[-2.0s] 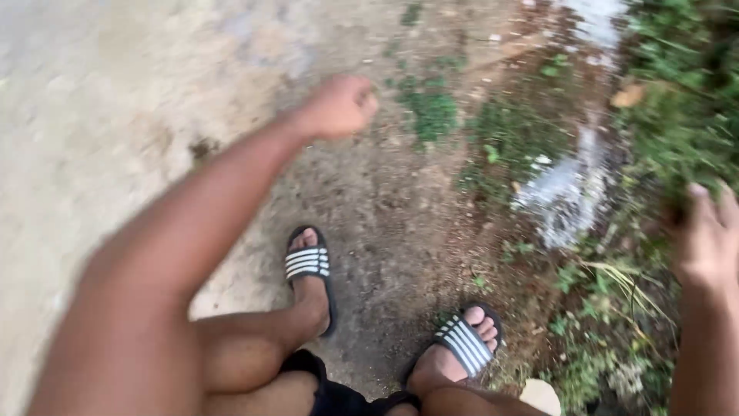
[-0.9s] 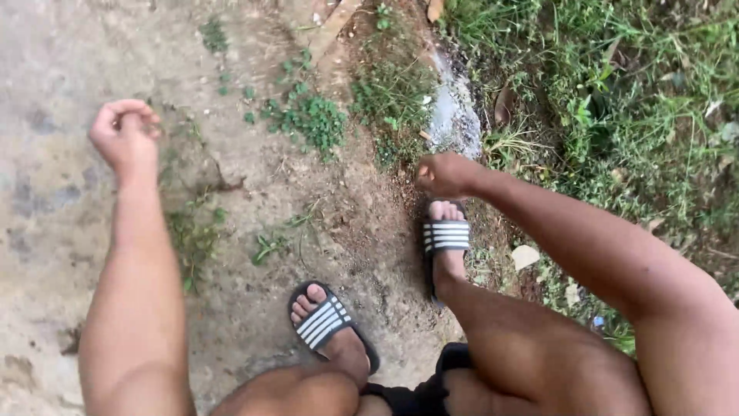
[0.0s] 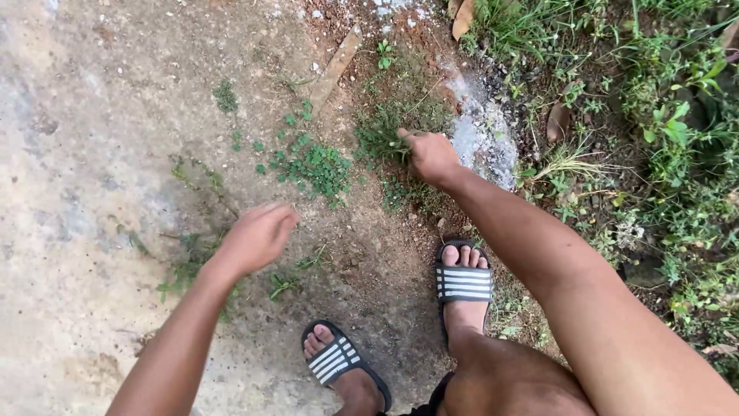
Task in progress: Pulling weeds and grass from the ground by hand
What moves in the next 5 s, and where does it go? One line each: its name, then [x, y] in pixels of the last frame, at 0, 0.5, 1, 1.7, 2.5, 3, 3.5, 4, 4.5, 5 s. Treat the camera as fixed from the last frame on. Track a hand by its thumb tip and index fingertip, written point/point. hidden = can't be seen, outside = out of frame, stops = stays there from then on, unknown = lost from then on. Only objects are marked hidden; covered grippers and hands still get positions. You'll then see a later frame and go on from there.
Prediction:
wiry grass clump: [387, 134] [410, 176] [490, 154] hidden hidden hidden hidden hidden hidden hidden
clover-like weed clump: [318, 168] [318, 168] [318, 168] [318, 168] [298, 167] [304, 162] [288, 190] [269, 201] [250, 211] [250, 211]
left hand: [286, 224]/[296, 222] [371, 155]/[384, 132] [358, 192]/[359, 197] [297, 211]/[291, 166] [307, 189]/[312, 172] [312, 180]/[311, 183] [280, 204]/[280, 209] [308, 174]/[298, 156] [308, 180]/[307, 187] [310, 190]/[306, 183]
right hand: [407, 157]/[398, 148] [425, 172]/[407, 169] [467, 156]/[463, 158] [387, 208]/[385, 197] [421, 211]/[419, 201] [413, 199]/[413, 190] [386, 165]/[390, 152] [390, 165]/[390, 167] [419, 178]/[415, 177] [409, 184]/[406, 184]

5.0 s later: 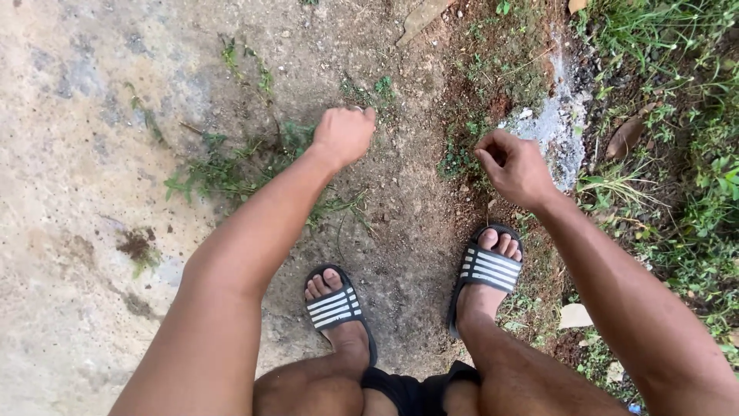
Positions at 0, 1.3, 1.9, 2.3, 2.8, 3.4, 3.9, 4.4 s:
left hand: [364, 133]/[361, 124] [363, 169]/[367, 161] [451, 173]/[440, 178] [358, 160]/[353, 166] [322, 131]/[328, 130] [385, 164]/[386, 168] [372, 169]/[374, 172] [349, 172]/[353, 174]
right hand: [483, 159]/[479, 157] [478, 120]/[478, 141] [504, 148]/[495, 147] [465, 197]/[432, 180] [487, 216]/[518, 182] [540, 218]/[563, 205] [522, 215]/[522, 226] [545, 226]/[542, 243]

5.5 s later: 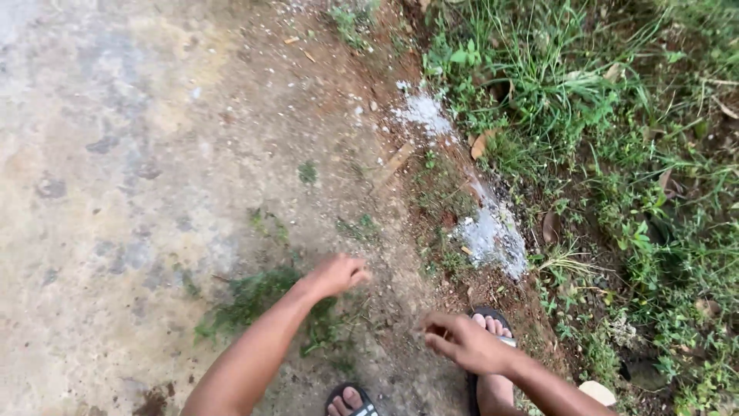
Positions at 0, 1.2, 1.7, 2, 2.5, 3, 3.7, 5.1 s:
green grass tuft: [506, 153] [506, 153] [506, 153] [506, 153] [506, 153] [506, 153] [490, 151] [496, 106]
left hand: [363, 268]/[354, 278] [235, 281]/[248, 275] [280, 233]/[292, 234] [276, 229]/[283, 232] [216, 233]/[218, 228] [179, 118]/[190, 120] [287, 98]/[287, 104] [378, 44]/outside
right hand: [428, 333]/[419, 325] [428, 155]/[434, 161] [388, 187]/[373, 193] [398, 110]/[395, 122] [445, 53]/[441, 65] [460, 107]/[465, 115] [488, 116]/[475, 120] [487, 48]/[480, 56]

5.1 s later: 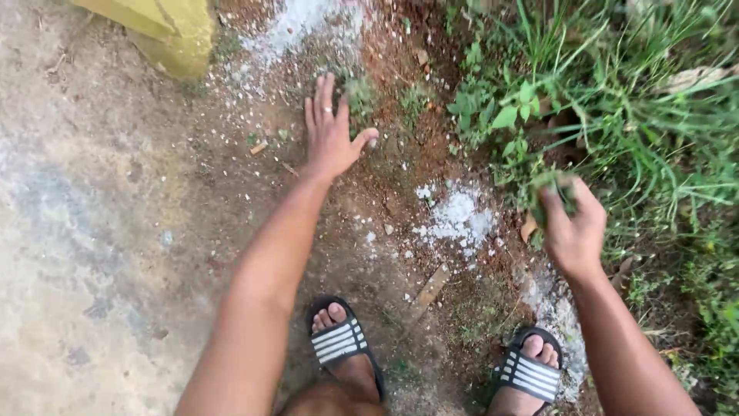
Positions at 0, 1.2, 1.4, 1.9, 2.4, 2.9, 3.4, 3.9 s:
small broadleaf weed: [356, 97] [268, 126] [282, 131] [285, 174] [183, 264] outside hidden hidden
green grass tuft: [554, 191] [400, 103] [355, 99] [368, 133] [240, 221] outside hidden hidden
left hand: [378, 133]/[348, 78] [288, 140]/[282, 147] [304, 139]/[301, 151] [305, 183]/[312, 201] [236, 223]/[225, 210] outside outside [323, 371]/[339, 346]
right hand: [550, 189]/[540, 198] [379, 114]/[384, 115] [336, 101]/[320, 88] [338, 112]/[342, 137] [151, 294]/[183, 242] [215, 325]/[232, 332] [222, 257]/[235, 266] [337, 276]/[329, 289]

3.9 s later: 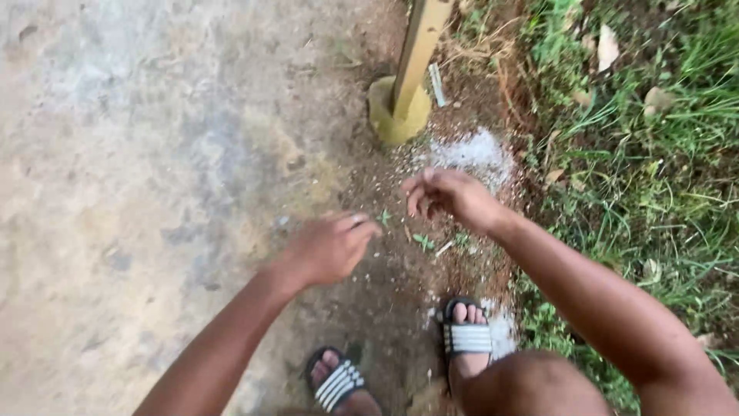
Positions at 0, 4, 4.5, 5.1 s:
left hand: [365, 240]/[373, 237] outside outside outside

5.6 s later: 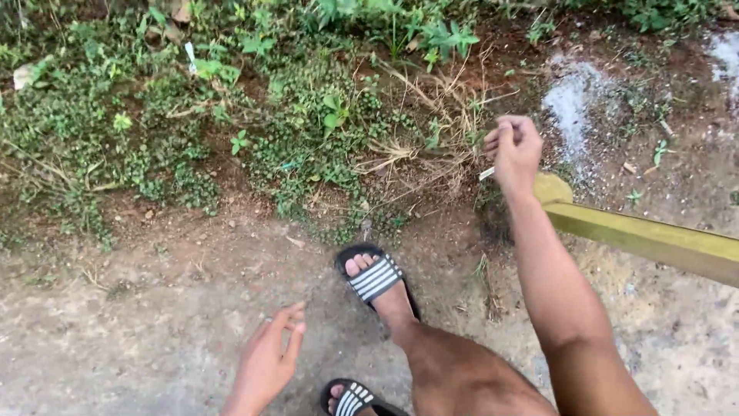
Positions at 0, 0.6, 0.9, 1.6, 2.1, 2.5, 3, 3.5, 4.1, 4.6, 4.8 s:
creeping weed bunch: [329, 119] [329, 119] [329, 119] [347, 102] [312, 147] [302, 148] [358, 72] [310, 136] [305, 44] [181, 104] [194, 106]
left hand: [299, 331]/[302, 307] [302, 327]/[300, 301] [305, 333]/[301, 310] [283, 353]/[276, 334] [289, 344]/[283, 324] [286, 351]/[279, 328] [282, 283]/[272, 262] [307, 159]/[311, 154] [288, 177]/[295, 177] [176, 188]/[145, 185] [201, 148]/[120, 128]
right hand: [507, 124]/[497, 121] [392, 218]/[392, 224] [385, 204]/[384, 201] [360, 91]/[354, 106] [314, 161]/[321, 108] [324, 135]/[316, 146] [389, 72]/[382, 73] [348, 147]/[346, 150] [347, 69]/[351, 98] [235, 138]/[202, 121] [230, 71]/[248, 82]

